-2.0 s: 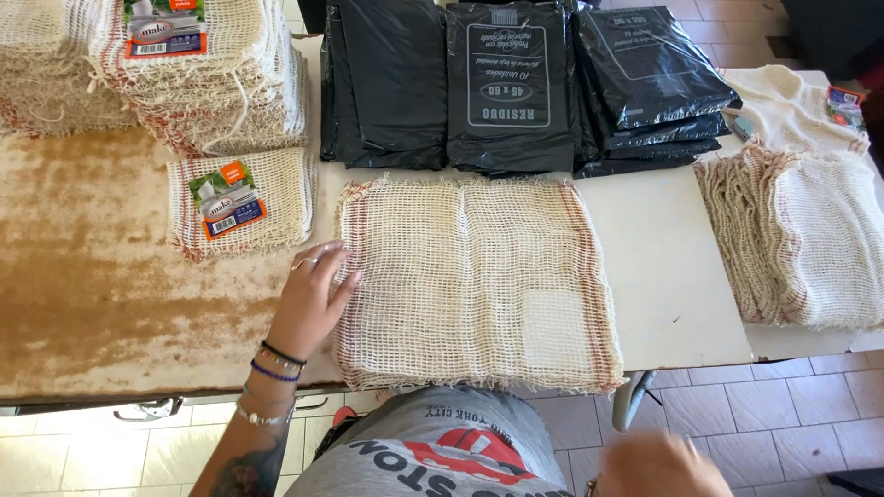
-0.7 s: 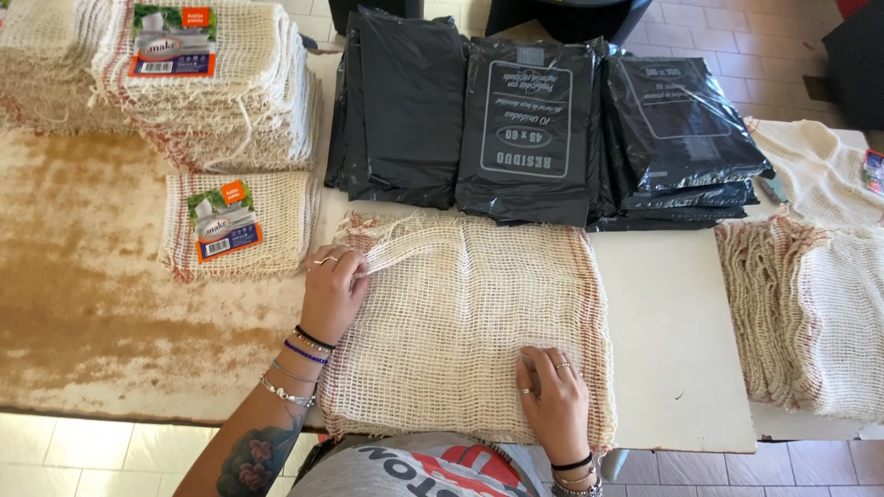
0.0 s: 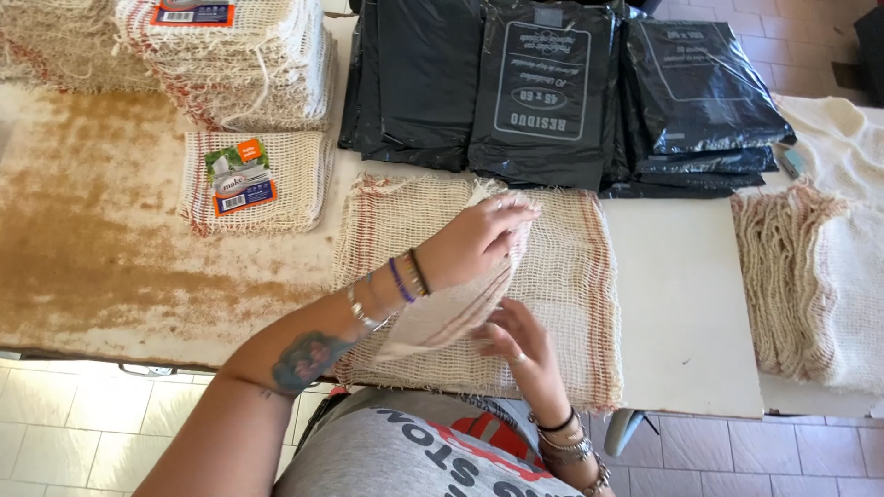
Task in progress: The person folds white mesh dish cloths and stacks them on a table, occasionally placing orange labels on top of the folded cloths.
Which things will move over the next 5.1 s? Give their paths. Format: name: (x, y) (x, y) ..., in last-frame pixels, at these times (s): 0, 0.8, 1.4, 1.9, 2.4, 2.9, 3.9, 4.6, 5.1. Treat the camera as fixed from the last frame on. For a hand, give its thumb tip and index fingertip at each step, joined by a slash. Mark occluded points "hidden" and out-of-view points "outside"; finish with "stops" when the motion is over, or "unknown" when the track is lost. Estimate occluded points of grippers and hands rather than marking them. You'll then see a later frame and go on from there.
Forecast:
white mesh dish cloth with blue and orange label: (497, 290) (545, 297) (552, 302) (562, 330) (633, 382) (494, 298) (501, 300) (499, 304) (537, 301)
left hand: (510, 237)/(537, 212) (596, 209)/(603, 186) (494, 233)/(483, 215) (566, 315)/(595, 301) (485, 319)/(485, 320) (428, 223)/(399, 231) (397, 337)/(399, 302) (393, 358)/(399, 301) (543, 382)/(581, 374)
right hand: (489, 331)/(482, 306) (626, 343)/(637, 333) (495, 354)/(502, 345) (602, 310)/(611, 290) (778, 480)/(774, 401) (606, 266)/(614, 259) (565, 346)/(601, 287) (569, 357)/(597, 322) (566, 314)/(570, 285)

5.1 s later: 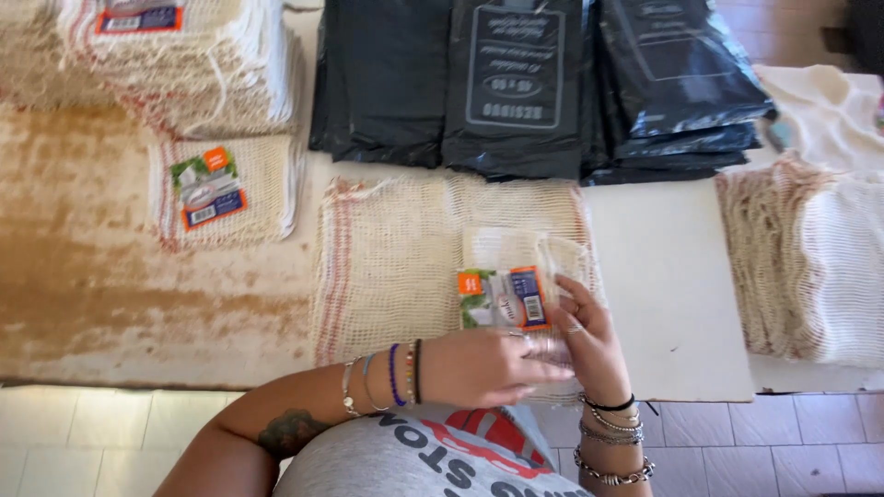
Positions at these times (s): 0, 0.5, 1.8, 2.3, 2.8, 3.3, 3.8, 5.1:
white mesh dish cloth with blue and orange label: (522, 297) (511, 308) (534, 314) (528, 307) (531, 303) (543, 327) (316, 317) (238, 181)
left hand: (528, 382)/(565, 372) (510, 243)/(508, 234) (535, 261)/(540, 233) (509, 235)/(514, 212) (488, 293)/(482, 286) (477, 338)/(486, 333) (217, 360)/(254, 318) (165, 179)/(160, 144)
right hand: (551, 309)/(554, 278) (544, 338)/(544, 305) (565, 267)/(567, 244) (573, 250)/(573, 243) (557, 255)/(562, 234) (553, 292)/(524, 281) (341, 311)/(318, 262) (285, 205)/(269, 152)

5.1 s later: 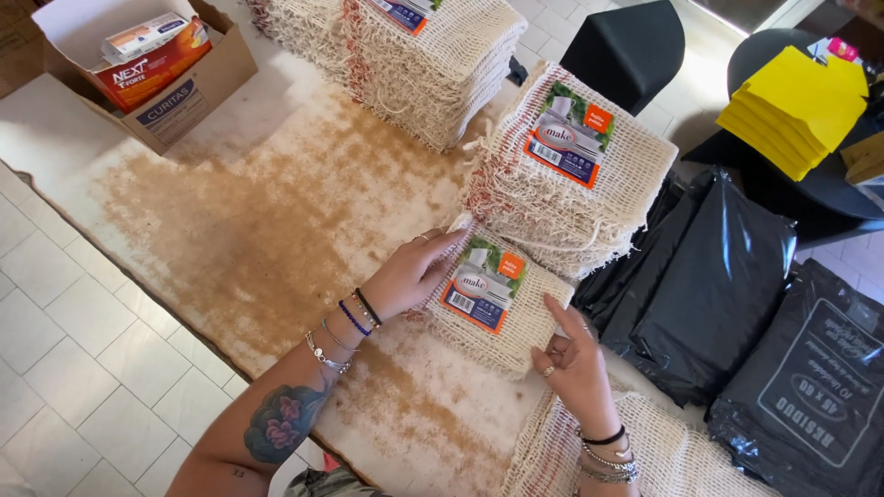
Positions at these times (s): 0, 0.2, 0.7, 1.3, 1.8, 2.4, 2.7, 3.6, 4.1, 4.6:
white mesh dish cloth with orange label: (649, 456) (649, 456) (649, 456) (649, 456) outside outside outside outside outside outside
left hand: (448, 263)/(467, 234) (453, 283)/(467, 244) (461, 275)/(474, 233) (563, 438)/(582, 403) (625, 391)/(627, 386) outside outside outside/(761, 495) outside outside
right hand: (530, 354)/(546, 295) (536, 351)/(557, 311) (499, 360)/(554, 301) outside outside outside outside outside outside outside

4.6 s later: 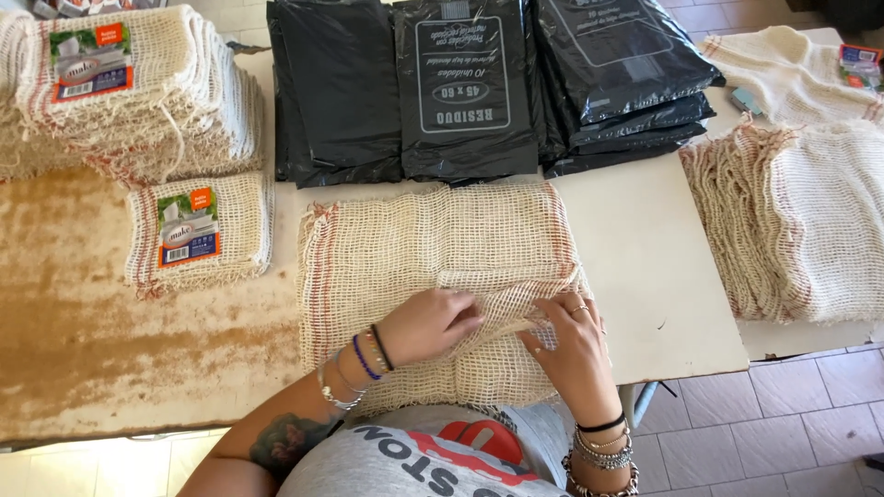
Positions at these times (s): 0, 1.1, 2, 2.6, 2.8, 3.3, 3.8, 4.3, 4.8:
white mesh dish cloth with orange label: (511, 331) (519, 345) (524, 338) (523, 331) (521, 321) (519, 289) (333, 172) (442, 276) (478, 303)
left hand: (482, 324)/(477, 321) (518, 327)/(537, 319) (505, 322)/(523, 300) (508, 332)/(532, 301) (476, 336)/(498, 316) (354, 307)/(371, 310) (94, 191)/(22, 165) (434, 147)/(434, 154) (414, 248)/(396, 244)
right hand: (524, 337)/(535, 303) (571, 369)/(564, 359) (525, 325)/(525, 316) (521, 311)/(530, 299) (556, 289)/(562, 285) (605, 177)/(635, 169) (404, 165)/(421, 151) (528, 310)/(543, 302) (580, 310)/(596, 294)

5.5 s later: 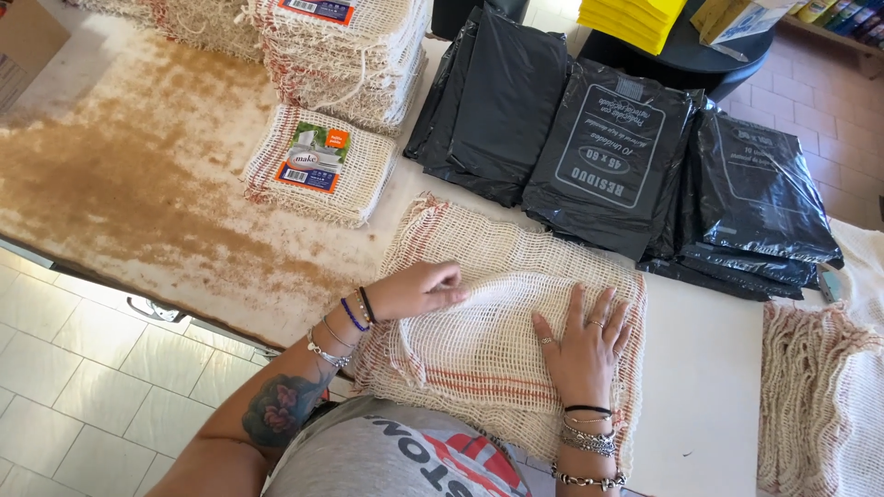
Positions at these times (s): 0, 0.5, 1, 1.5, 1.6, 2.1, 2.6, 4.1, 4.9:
white mesh dish cloth with orange label: (500, 338) (509, 338) (517, 333) (521, 336) (524, 334) (521, 351) (565, 358) (575, 355) (575, 360)
left hand: (465, 299)/(451, 297) (425, 294)/(418, 286) (406, 347)/(395, 326) (432, 289)/(430, 277) (428, 302)/(438, 284) (542, 351)/(575, 322) (548, 302)/(550, 281) (596, 313)/(599, 305) (546, 366)/(536, 322)
right hand: (536, 316)/(584, 283) (560, 311)/(601, 283) (401, 376)/(403, 373) (401, 361)/(395, 356) (402, 361)/(397, 357) (543, 354)/(522, 330) (605, 353)/(597, 331) (591, 346)/(613, 312) (577, 345)/(613, 309)

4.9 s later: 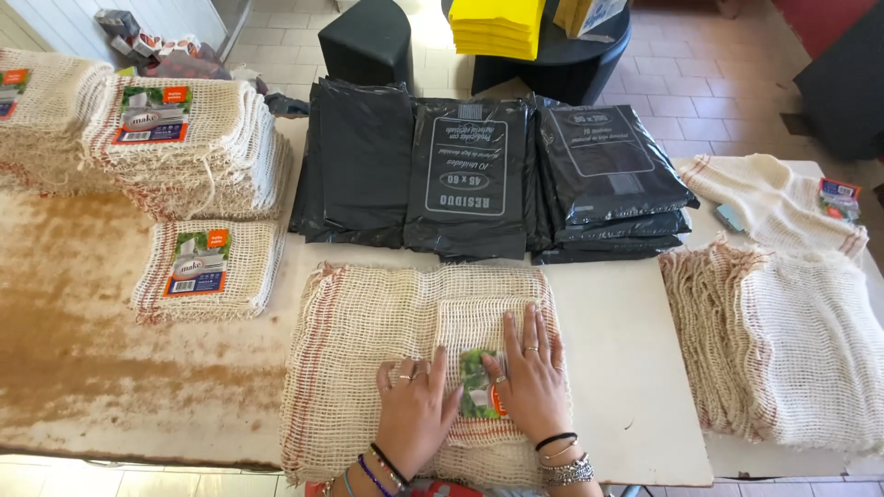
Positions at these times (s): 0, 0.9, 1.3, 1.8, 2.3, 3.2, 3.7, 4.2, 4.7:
white mesh dish cloth with orange label: (490, 370) (429, 394) (402, 385) (281, 362) (192, 263) (193, 261) (208, 264) stops
left hand: (462, 387)/(442, 346) (352, 395)/(388, 364) (325, 384)/(339, 378) (200, 340)/(233, 319) (139, 249)/(133, 223) (149, 248)/(157, 221) (129, 246)/(133, 222) (294, 356)/(301, 335) (335, 279)/(329, 273)
right hand: (485, 357)/(508, 310) (446, 375)/(459, 356) (437, 350)/(446, 308) (339, 359)/(330, 307) (251, 282)/(247, 224) (239, 259)/(243, 229) (245, 294)/(252, 231) (477, 419)/(503, 364) (502, 397)/(516, 357)

